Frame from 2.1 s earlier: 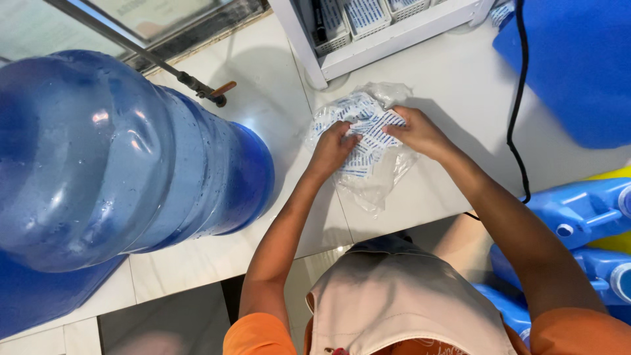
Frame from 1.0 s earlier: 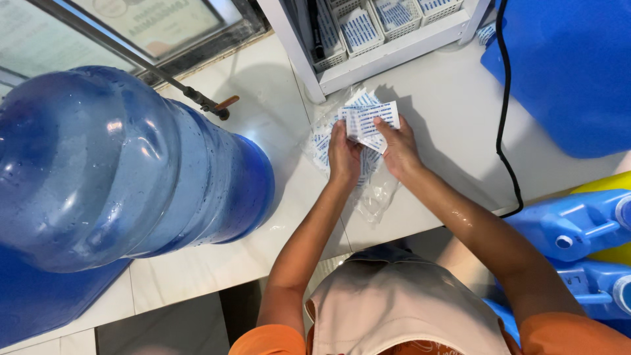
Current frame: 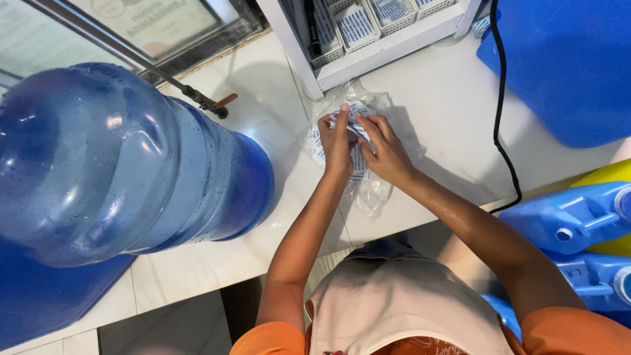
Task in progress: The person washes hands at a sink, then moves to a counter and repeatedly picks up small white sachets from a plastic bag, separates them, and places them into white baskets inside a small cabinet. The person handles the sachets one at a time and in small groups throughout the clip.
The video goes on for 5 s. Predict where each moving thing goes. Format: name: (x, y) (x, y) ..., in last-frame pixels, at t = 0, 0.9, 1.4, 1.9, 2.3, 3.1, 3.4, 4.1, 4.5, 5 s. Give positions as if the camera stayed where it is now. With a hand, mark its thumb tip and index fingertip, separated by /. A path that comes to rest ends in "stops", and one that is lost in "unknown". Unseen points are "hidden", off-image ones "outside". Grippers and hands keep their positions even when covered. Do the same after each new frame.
bunch of white sachets with blue print: (353, 122) (355, 125) (357, 128) (356, 124) (362, 127) (356, 129) (357, 127) (358, 127) (361, 122) (374, 110)
left hand: (344, 108)/(338, 115) (349, 111)/(339, 108) (348, 113)/(347, 117) (356, 119)/(344, 108) (343, 115)/(348, 114) (337, 113)/(342, 112) (344, 108)/(347, 112) (333, 114)/(338, 113) (331, 109)/(350, 106) (360, 96)/(361, 98)
right hand: (361, 144)/(359, 116) (368, 125)/(365, 112) (374, 126)/(372, 116) (371, 130)/(373, 125) (383, 123)/(383, 115) (379, 147)/(380, 140) (366, 140)/(365, 129) (376, 129)/(379, 125) (370, 122)/(373, 106) (379, 119)/(380, 96)

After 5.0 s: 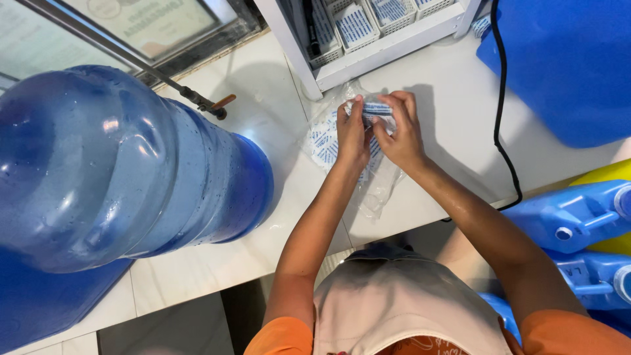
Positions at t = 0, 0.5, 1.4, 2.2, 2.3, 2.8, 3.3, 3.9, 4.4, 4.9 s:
bunch of white sachets with blue print: (373, 110) (373, 104) (373, 79) (367, 70) (365, 70) (364, 73) (363, 74) (361, 68) (359, 8) hidden
left hand: (359, 97)/(360, 98) (358, 86)/(363, 95) (363, 85)/(365, 80) (354, 73)/(353, 69) (352, 73)/(351, 69) (351, 72)/(359, 67) (350, 75)/(361, 66) (354, 66)/(356, 61) (318, 108)/(315, 101) (351, 132)/(359, 133)
right hand: (378, 120)/(379, 97) (387, 112)/(382, 90) (389, 80)/(390, 64) (389, 75)/(390, 65) (387, 71)/(386, 68) (387, 75)/(383, 63) (382, 74)/(376, 69) (381, 66)/(370, 44) (360, 18)/(356, 8) (373, 138)/(375, 137)

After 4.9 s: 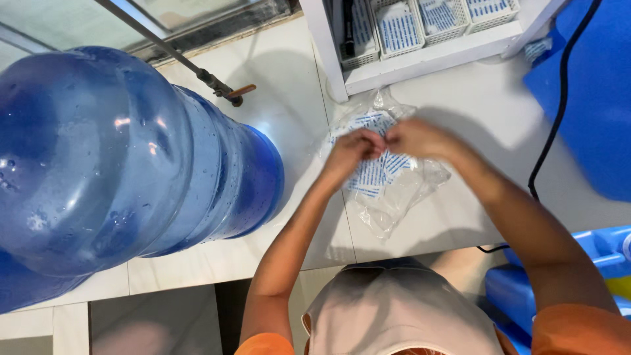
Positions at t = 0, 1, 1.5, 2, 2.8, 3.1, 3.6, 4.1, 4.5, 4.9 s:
bunch of white sachets with blue print: hidden (389, 129) (382, 122) (381, 125) (379, 119) (377, 115) (378, 107) (380, 115) stops
left hand: (369, 143)/(378, 145) (370, 127)/(363, 126) (365, 115)/(360, 101) (368, 127)/(373, 118) (368, 119)/(367, 115) (367, 117)/(368, 113) (365, 120)/(363, 113) (351, 107)/(341, 100) (376, 104)/(354, 97) (365, 106)/(360, 96)
right hand: (391, 150)/(393, 148) (394, 129)/(393, 120) (401, 121)/(401, 106) (401, 128)/(391, 100) (405, 106)/(397, 101) (396, 109)/(399, 106) (398, 116)/(411, 107) (397, 130)/(399, 106) stops

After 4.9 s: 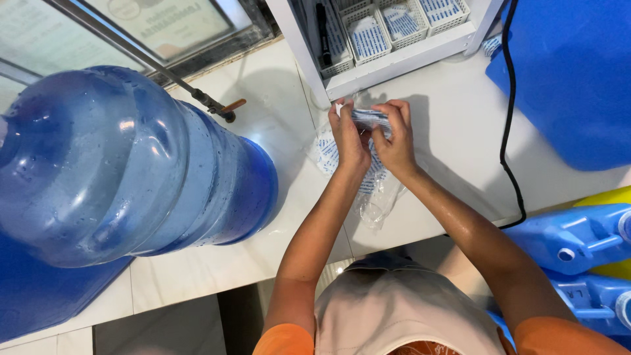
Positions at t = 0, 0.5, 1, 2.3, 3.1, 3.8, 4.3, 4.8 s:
bunch of white sachets with blue print: (366, 116) (369, 115) (368, 117) (369, 109) (376, 67) (363, 35) stops
left hand: (348, 107)/(343, 100) (344, 98)/(350, 103) (356, 97)/(358, 99) (355, 87)/(357, 95) (370, 81)/(366, 72) (352, 32)/(350, 22) (357, 31)/(358, 33) (358, 48)/(359, 45)
right hand: (377, 126)/(376, 106) (376, 122)/(373, 102) (382, 109)/(374, 101) (382, 119)/(375, 95) (396, 74)/(394, 58) (402, 64)/(397, 54) (397, 91)/(388, 83) (395, 110)/(386, 104)

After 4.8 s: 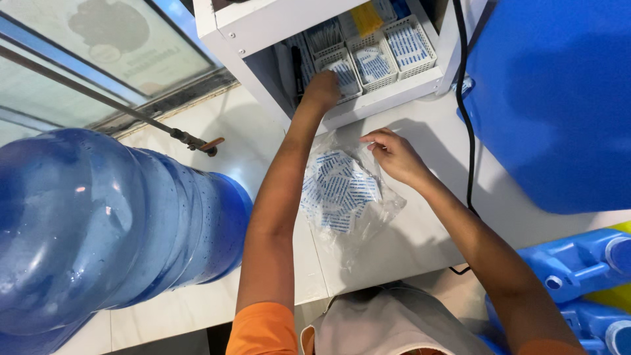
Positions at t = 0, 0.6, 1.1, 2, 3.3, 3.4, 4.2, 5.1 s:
bunch of white sachets with blue print: hidden hidden (341, 177) (340, 162) (335, 156) (340, 156) (331, 148) (335, 146)
left hand: (335, 84)/(338, 80) (331, 101)/(338, 95) (336, 193)/(327, 184) (331, 163)/(333, 158) (332, 156)/(332, 147) (325, 153)/(331, 145) (314, 149)/(316, 142) (331, 147)/(327, 136)
right hand: (371, 146)/(362, 141) (364, 172)/(355, 170) (352, 193)/(353, 164) (355, 166)/(355, 159) (352, 144)/(345, 139) (354, 144)/(347, 140) (374, 145)/(373, 136) (357, 143)/(358, 127)

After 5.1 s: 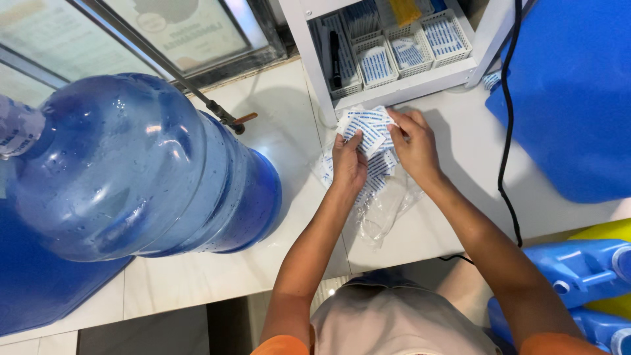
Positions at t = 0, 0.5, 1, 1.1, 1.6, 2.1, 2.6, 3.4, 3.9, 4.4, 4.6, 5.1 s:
bunch of white sachets with blue print: (365, 129) (363, 132) (370, 132) (375, 131) (368, 133) (365, 134) (383, 144) (379, 140) (375, 141) (378, 142) (378, 138) (384, 135)
left hand: (359, 132)/(356, 122) (352, 129)/(350, 124) (362, 136)/(341, 124) (366, 134)/(352, 123) (364, 133)/(340, 128) (360, 118)/(352, 119) (371, 114)/(361, 119) (370, 119)/(366, 123) (356, 117)/(356, 124) (368, 118)/(363, 125) (368, 119)/(358, 122) (375, 118)/(370, 120)
right hand: (388, 126)/(390, 111) (387, 143)/(388, 138) (423, 114)/(421, 106) (405, 120)/(399, 111) (384, 139)/(388, 120) (382, 138)/(381, 127) (400, 128)/(394, 125) (390, 135)/(386, 133) (423, 142)/(429, 132) (390, 144)/(386, 131) (394, 147)/(387, 128) (407, 132)/(399, 119)

